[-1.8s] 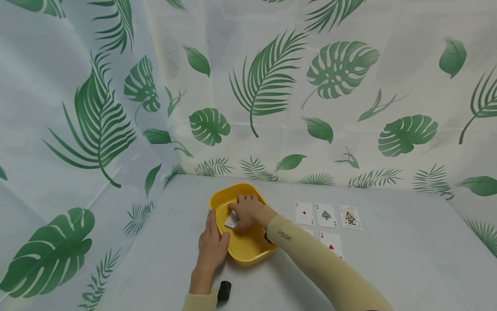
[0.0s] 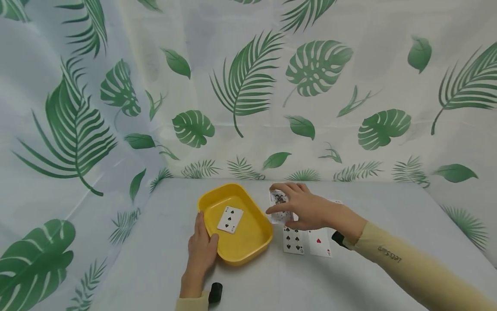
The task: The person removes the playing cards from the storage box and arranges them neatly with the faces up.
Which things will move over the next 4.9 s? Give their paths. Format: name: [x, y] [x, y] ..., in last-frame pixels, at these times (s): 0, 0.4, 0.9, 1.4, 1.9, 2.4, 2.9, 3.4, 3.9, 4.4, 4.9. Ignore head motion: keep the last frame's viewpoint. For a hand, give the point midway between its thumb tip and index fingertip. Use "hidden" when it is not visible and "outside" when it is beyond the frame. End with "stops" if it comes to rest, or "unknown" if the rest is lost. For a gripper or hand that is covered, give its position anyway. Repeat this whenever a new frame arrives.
black-and-white joker card: [280, 206] [312, 215] [337, 237] [344, 240] [341, 235] stops
three of spades card: [230, 219] [230, 219] [230, 219] [230, 219] [230, 219] [230, 219] [230, 219] [226, 221] [225, 221] [223, 220] [220, 210]
right hand: [285, 220] [314, 230] [338, 248] [348, 249] [340, 234] [292, 209] [238, 208] [226, 215] [230, 224] [230, 222] [225, 217]

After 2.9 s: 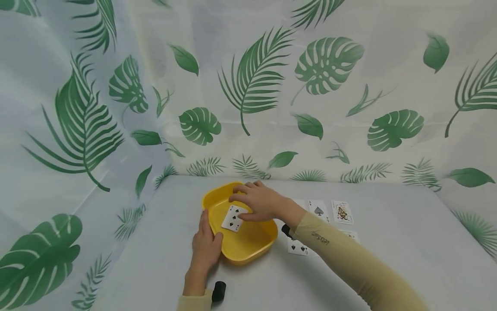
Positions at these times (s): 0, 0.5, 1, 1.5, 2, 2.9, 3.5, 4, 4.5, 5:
three of spades card: [234, 219] [231, 221] [229, 220] [228, 220] [225, 210] [259, 213] [295, 233] [299, 279] stops
right hand: [243, 209] [230, 215] [234, 223] [234, 221] [230, 217] [262, 220] [296, 241] [300, 283] [300, 288] [297, 253]

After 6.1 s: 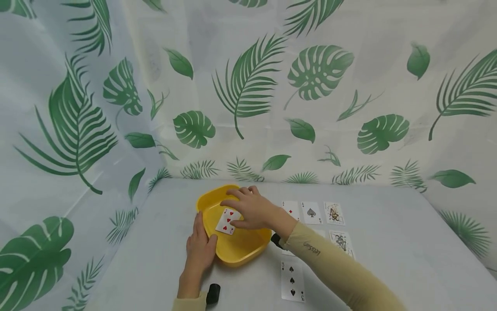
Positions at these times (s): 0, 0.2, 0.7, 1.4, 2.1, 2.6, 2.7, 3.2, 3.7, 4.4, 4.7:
three of hearts card: [228, 221] [228, 221] [225, 224] [224, 223] [222, 218] [223, 221] [223, 221] [226, 223] [225, 220] [227, 214] [235, 213]
right hand: [234, 214] [229, 214] [226, 219] [230, 223] [228, 216] [229, 223] [229, 223] [230, 226] [226, 221] [232, 223] [240, 224]

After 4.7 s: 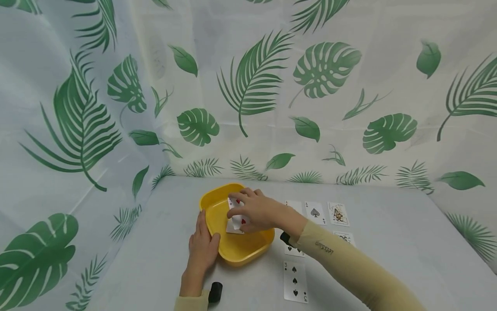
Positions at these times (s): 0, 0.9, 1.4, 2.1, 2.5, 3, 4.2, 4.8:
three of hearts card: [238, 213] [296, 236] [318, 263] [325, 283] [324, 289] stops
right hand: [243, 223] [293, 249] [316, 274] [318, 291] [324, 261] [303, 225] [235, 217] [229, 223]

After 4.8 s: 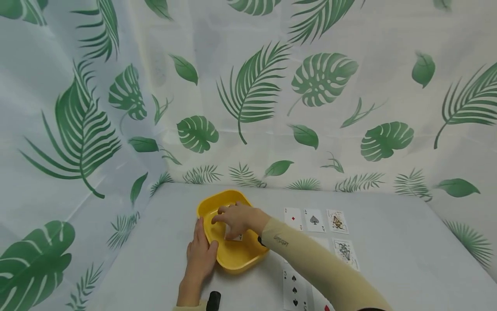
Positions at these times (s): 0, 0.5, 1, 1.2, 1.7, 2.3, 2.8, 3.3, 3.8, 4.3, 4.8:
ace of clubs card: [234, 231] [232, 231] [232, 230] [232, 231] [226, 229] [228, 218] [264, 221] [309, 237] [333, 257] [353, 295] [361, 299]
right hand: [227, 230] [233, 233] [235, 231] [237, 231] [231, 233] [233, 225] [268, 229] [313, 244] [335, 265] [352, 305] [360, 309]

